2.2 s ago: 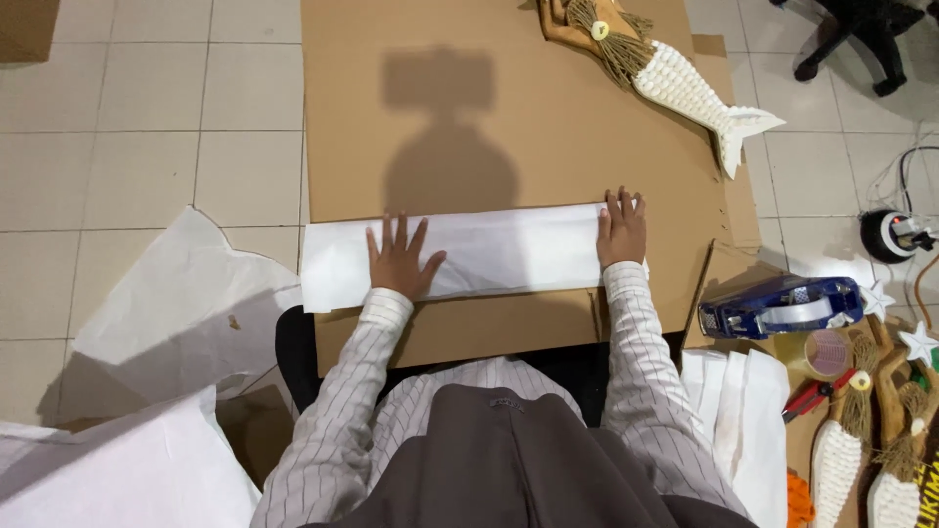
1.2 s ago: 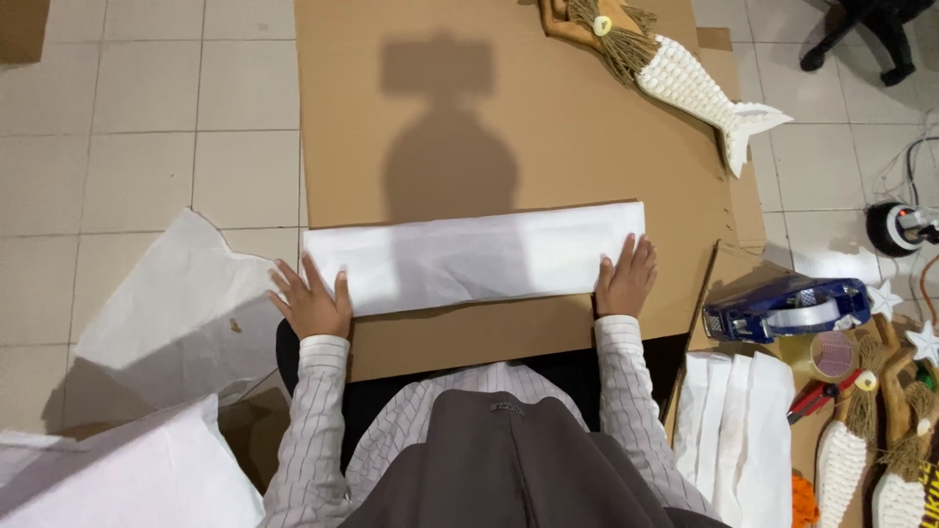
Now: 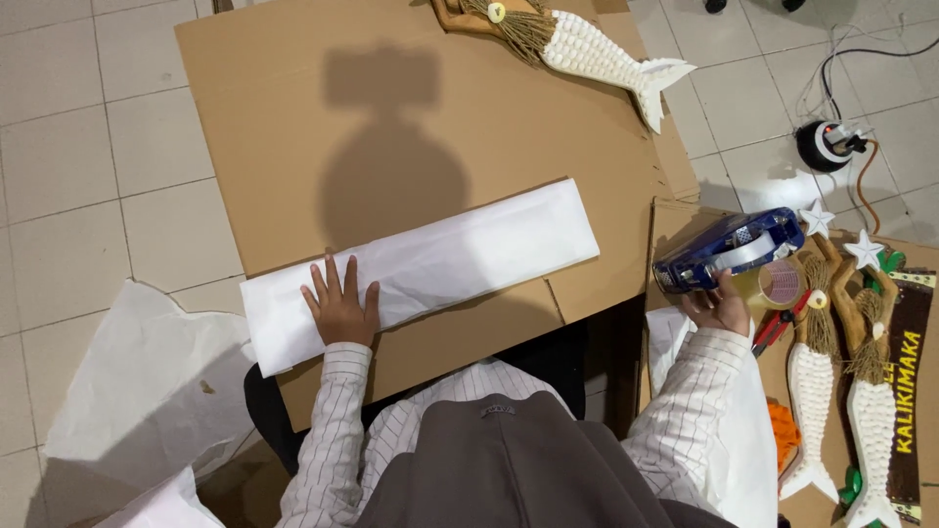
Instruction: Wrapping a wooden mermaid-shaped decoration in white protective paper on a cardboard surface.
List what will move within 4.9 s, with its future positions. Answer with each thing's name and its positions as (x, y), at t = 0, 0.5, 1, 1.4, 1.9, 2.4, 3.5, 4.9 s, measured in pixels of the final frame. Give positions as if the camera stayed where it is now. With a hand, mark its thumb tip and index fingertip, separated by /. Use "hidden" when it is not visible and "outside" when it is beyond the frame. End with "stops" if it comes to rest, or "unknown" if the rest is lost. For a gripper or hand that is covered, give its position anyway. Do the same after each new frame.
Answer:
strip of clear tape: hidden hidden hidden (677, 286) (687, 275) (681, 273) (595, 257) (467, 304)
left hand: (377, 283)/(353, 259) (377, 284)/(353, 260) (377, 282)/(353, 258) (377, 282)/(354, 258) (378, 282)/(355, 258) (379, 282)/(355, 258) (379, 281)/(355, 259) (391, 313)/(409, 290)
right hand: (729, 266)/(713, 273) (726, 273)/(720, 280) (700, 284)/(696, 284) (665, 290)/(661, 284) (711, 271)/(692, 267) (707, 280)/(694, 271) (611, 250)/(607, 259) (448, 311)/(477, 298)

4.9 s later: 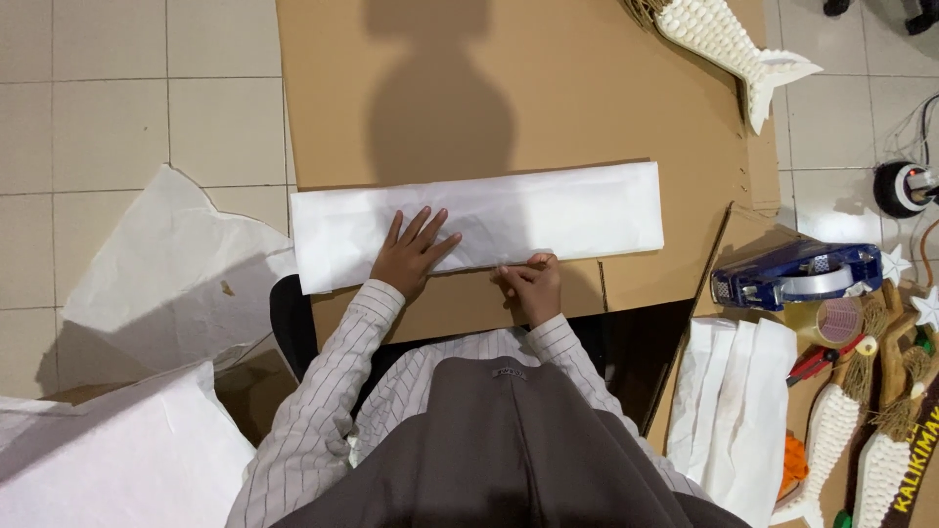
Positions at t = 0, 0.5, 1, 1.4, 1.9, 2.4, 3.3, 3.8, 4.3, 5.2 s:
left hand: (435, 256)/(461, 237) (436, 254)/(460, 236) (437, 252)/(462, 235) (440, 249)/(464, 235) (440, 249)/(463, 235) (439, 250)/(463, 235) (436, 271)/(443, 233) (469, 283)/(467, 244) (495, 257)/(488, 262) (280, 251)/(256, 253)
right hand: (497, 267)/(529, 261) (500, 261)/(530, 256) (497, 255)/(528, 252) (496, 253)/(526, 250) (497, 254)/(529, 256) (481, 299)/(485, 259) (640, 227)/(659, 233) (677, 208)/(671, 214) (677, 216)/(675, 219) (631, 241)/(617, 232)

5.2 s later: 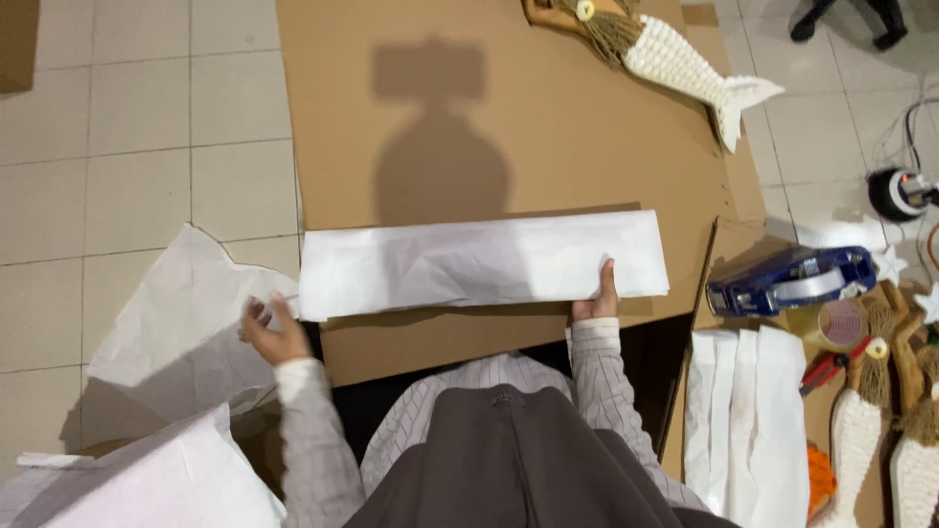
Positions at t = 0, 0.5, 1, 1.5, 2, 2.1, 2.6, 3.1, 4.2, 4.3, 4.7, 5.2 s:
long white paper-wrapped package: (484, 263) (498, 277) (494, 283) (550, 326) (717, 443) (750, 480) (769, 508) (791, 507) (780, 512) (779, 513) (778, 508) (791, 527)
left hand: (286, 292)/(263, 296) (316, 245)/(314, 250) (278, 269)/(284, 260) (361, 249)/(362, 248) (605, 267)/(610, 245) (621, 273)/(630, 256) (574, 249)/(583, 239) (625, 264)/(638, 257) (561, 269)/(571, 266) (555, 268)/(564, 264) (526, 267)/(533, 263) (481, 256)/(487, 252)
right hand: (614, 259)/(602, 252) (629, 284)/(616, 274) (616, 291)/(604, 285) (685, 370)/(661, 358) outside outside outside outside outside outside outside (827, 367)/(854, 381)

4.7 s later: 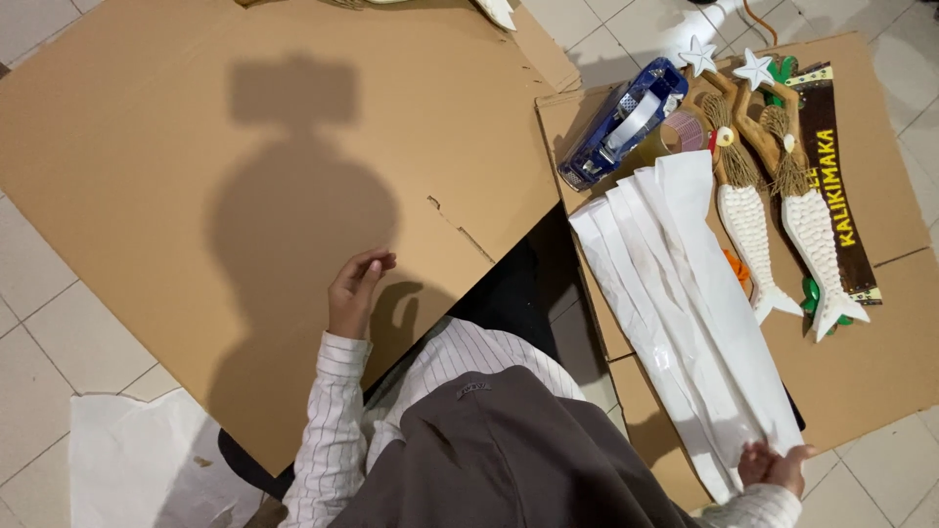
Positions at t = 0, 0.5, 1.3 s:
left hand: (379, 264)/(385, 254) (332, 278)/(339, 269) (296, 302)/(301, 292)
right hand: (808, 442)/(766, 448) (697, 183)/(725, 180) (636, 172)/(668, 170)

